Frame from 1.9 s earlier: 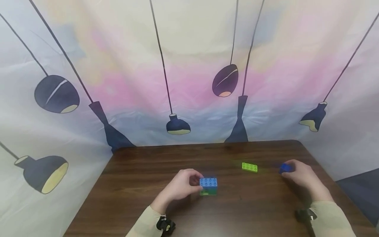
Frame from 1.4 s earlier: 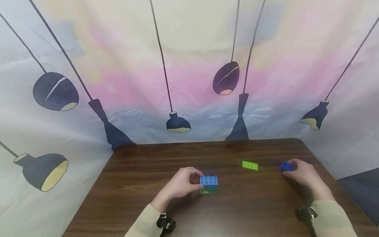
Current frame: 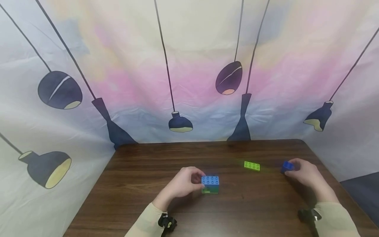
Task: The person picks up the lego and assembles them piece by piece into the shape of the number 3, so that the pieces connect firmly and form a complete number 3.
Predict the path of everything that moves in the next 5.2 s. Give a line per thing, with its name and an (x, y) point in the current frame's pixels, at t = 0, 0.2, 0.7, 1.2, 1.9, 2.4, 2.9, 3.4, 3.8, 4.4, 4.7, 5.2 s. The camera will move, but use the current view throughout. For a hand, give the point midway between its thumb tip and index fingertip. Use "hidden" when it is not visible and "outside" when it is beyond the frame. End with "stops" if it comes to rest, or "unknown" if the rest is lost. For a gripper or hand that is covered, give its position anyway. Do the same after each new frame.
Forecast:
dark blue square lego brick: (287, 167) (286, 165) (274, 159) (250, 161) (225, 161) (222, 167) (218, 172) (216, 174) stops
right hand: (285, 168) (284, 166) (269, 161) (246, 161) (220, 163) (217, 169) (212, 174) (210, 176) (209, 177) (209, 179) stops

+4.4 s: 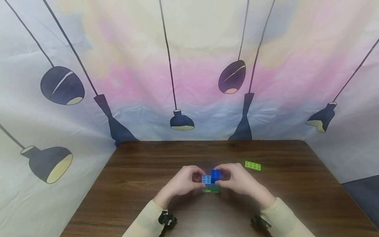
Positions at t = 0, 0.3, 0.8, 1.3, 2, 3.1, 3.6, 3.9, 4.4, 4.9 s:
right hand: (210, 178) (211, 179) (212, 179) (212, 178) (212, 180) (213, 179) (217, 176) (239, 162) (252, 166) (253, 170)

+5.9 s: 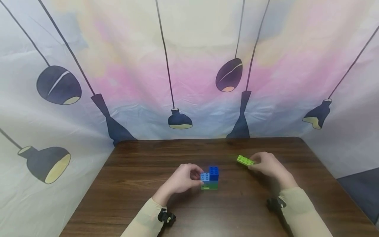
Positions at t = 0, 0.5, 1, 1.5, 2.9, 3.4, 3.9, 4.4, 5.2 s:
lime green flat lego plate: (245, 161) (234, 159) (222, 160) (218, 160) (215, 163) (213, 164) (211, 166) stops
right hand: (245, 165) (234, 163) (223, 165) (219, 165) (215, 166) (213, 167) (211, 169) stops

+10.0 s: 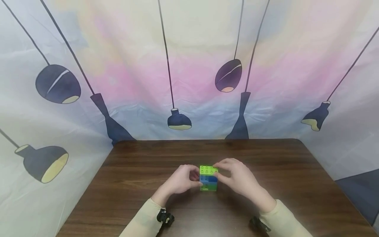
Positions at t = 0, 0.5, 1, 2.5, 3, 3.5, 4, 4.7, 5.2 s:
dark blue square lego brick: (213, 179) (213, 179) (213, 179) (214, 180) (214, 177) (213, 169) stops
lime green flat lego plate: (208, 170) (208, 171) (208, 170) (209, 171) (210, 168) (208, 161) stops
right hand: (209, 171) (208, 171) (208, 172) (211, 182) (212, 181) (211, 175) (211, 175) (210, 178) (210, 179)

